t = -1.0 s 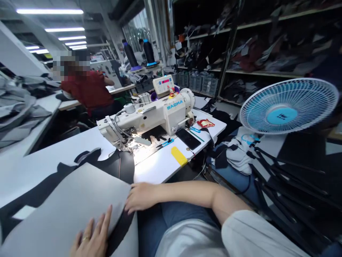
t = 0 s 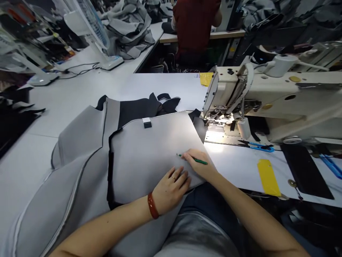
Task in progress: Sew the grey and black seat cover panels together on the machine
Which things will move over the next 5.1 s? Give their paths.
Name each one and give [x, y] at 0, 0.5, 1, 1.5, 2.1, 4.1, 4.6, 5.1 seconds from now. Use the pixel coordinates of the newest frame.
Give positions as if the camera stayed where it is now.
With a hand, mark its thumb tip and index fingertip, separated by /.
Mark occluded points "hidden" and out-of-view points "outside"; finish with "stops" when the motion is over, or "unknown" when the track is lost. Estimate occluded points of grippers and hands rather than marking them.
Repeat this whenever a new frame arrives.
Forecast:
grey fabric panel with black trim: [152, 157] [152, 156] [167, 123] [150, 148] [164, 154] [165, 159] [170, 160] [170, 159]
grey and black seat cover: [80, 168] [80, 168] [80, 168] [80, 168] [114, 132] [116, 132] [120, 132] [119, 130]
green pencil: [196, 159] [199, 162] [337, 182] [320, 171] stops
left hand: [184, 189]/[191, 180] [184, 187]/[190, 179] [168, 147]/[171, 145] [183, 160]/[188, 145] [198, 127]/[191, 122] [198, 125]/[200, 127] [200, 124]/[199, 125] unknown
right hand: [186, 154]/[185, 162] [186, 154]/[184, 164] outside [225, 180]/[216, 170] [186, 183]/[186, 189] [192, 181]/[188, 190] [191, 181]/[190, 191] [193, 183]/[192, 189]

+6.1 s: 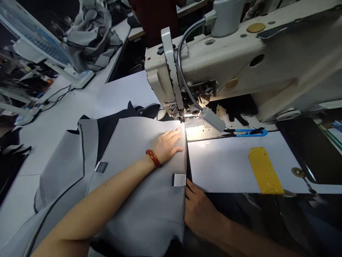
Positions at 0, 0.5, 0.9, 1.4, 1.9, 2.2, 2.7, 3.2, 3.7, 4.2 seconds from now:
grey fabric panel with black trim: [139, 175] [146, 172] [148, 153] [146, 145] [142, 136] [143, 130] [138, 125] [144, 130] [144, 130] [143, 118]
grey and black seat cover: [72, 171] [76, 176] [81, 175] [85, 176] [90, 182] [92, 178] [93, 217] [100, 197] [97, 190] [103, 178]
left hand: [182, 148]/[182, 136] [181, 136]/[181, 132] [176, 137]/[184, 134] [179, 142]/[185, 139] [175, 129]/[183, 129] [177, 125]/[178, 126] [165, 152]/[182, 138] [176, 153]/[182, 150] [182, 148]/[186, 150] [180, 136]/[182, 137]
right hand: [183, 200]/[176, 206] [175, 173]/[174, 175] unknown

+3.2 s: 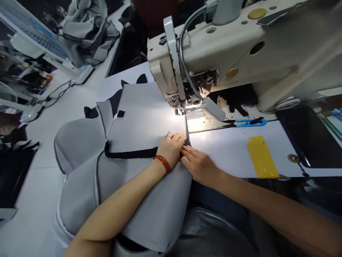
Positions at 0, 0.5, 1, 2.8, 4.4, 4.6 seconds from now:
grey fabric panel with black trim: [147, 121] [147, 121] [145, 110] hidden [153, 103] [153, 103]
grey and black seat cover: [110, 182] [107, 175] [111, 166] [123, 147] [121, 130] [119, 128]
left hand: [178, 143]/[184, 141] [184, 139]/[187, 140] [182, 128]/[183, 129] [164, 166]/[168, 165] [176, 119]/[179, 121] [178, 115]/[179, 117]
right hand: [185, 160]/[180, 159] [183, 152]/[179, 149] [181, 137]/[179, 136] [173, 214]/[168, 200] [181, 141]/[173, 142] [180, 141]/[177, 144]

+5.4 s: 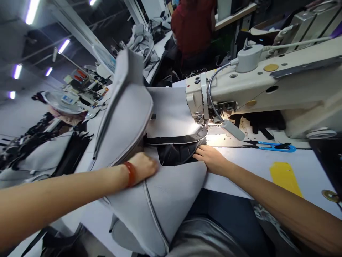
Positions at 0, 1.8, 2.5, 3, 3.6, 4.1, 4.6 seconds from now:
grey fabric panel with black trim: [171, 116] [178, 122] [178, 121] [178, 121] [178, 124] [175, 120] [175, 123]
grey and black seat cover: [142, 164] [150, 144] [146, 143] [146, 141] [149, 143] [145, 143] [148, 142]
left hand: [153, 165]/[149, 170] [201, 130]/[202, 129] [195, 140]/[200, 134] [198, 137]/[203, 132] [203, 133]/[203, 132] [198, 135]/[200, 133] [203, 133]/[202, 133]
right hand: [197, 159]/[193, 159] [201, 158]/[191, 152] [200, 156]/[192, 152] [203, 157]/[194, 152] [203, 153]/[196, 150] [205, 159]/[191, 153] [198, 147]/[193, 146]

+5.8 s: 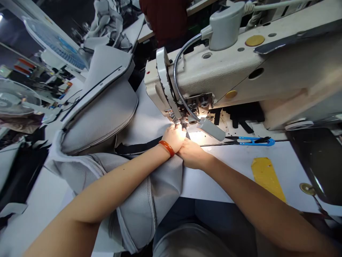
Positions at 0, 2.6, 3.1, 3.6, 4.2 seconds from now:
grey fabric panel with black trim: [147, 125] [137, 110] stops
grey and black seat cover: [110, 153] [103, 173] [105, 172] [110, 174] [63, 211]
left hand: [183, 133]/[183, 132] [158, 215]/[164, 205] [163, 211]/[169, 203] [171, 205]/[170, 212] [46, 185]/[59, 177]
right hand: [180, 156]/[171, 151] [52, 120]/[78, 135] [13, 82]/[18, 84] [54, 175]/[69, 165] [6, 186]/[58, 170]

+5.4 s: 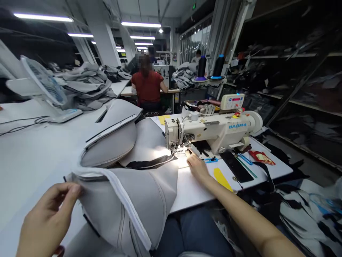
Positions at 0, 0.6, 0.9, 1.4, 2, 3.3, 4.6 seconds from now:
grey and black seat cover: [126, 186] [119, 194] [111, 204] [94, 213] [110, 208] [112, 197] [152, 149]
blue thread snips: [209, 160] [205, 166] [192, 179] [164, 183] [84, 194] [219, 169] [219, 169]
left hand: [78, 184]/[75, 187] [76, 185]/[71, 183] [67, 196]/[74, 198] [54, 205]/[61, 207] [34, 214]/[38, 218] [160, 251]/[171, 237] [199, 175]/[197, 180]
right hand: [186, 161]/[183, 165] [205, 168]/[202, 169] [196, 178]/[184, 180] [92, 187]/[89, 176] [98, 197]/[89, 181] unknown

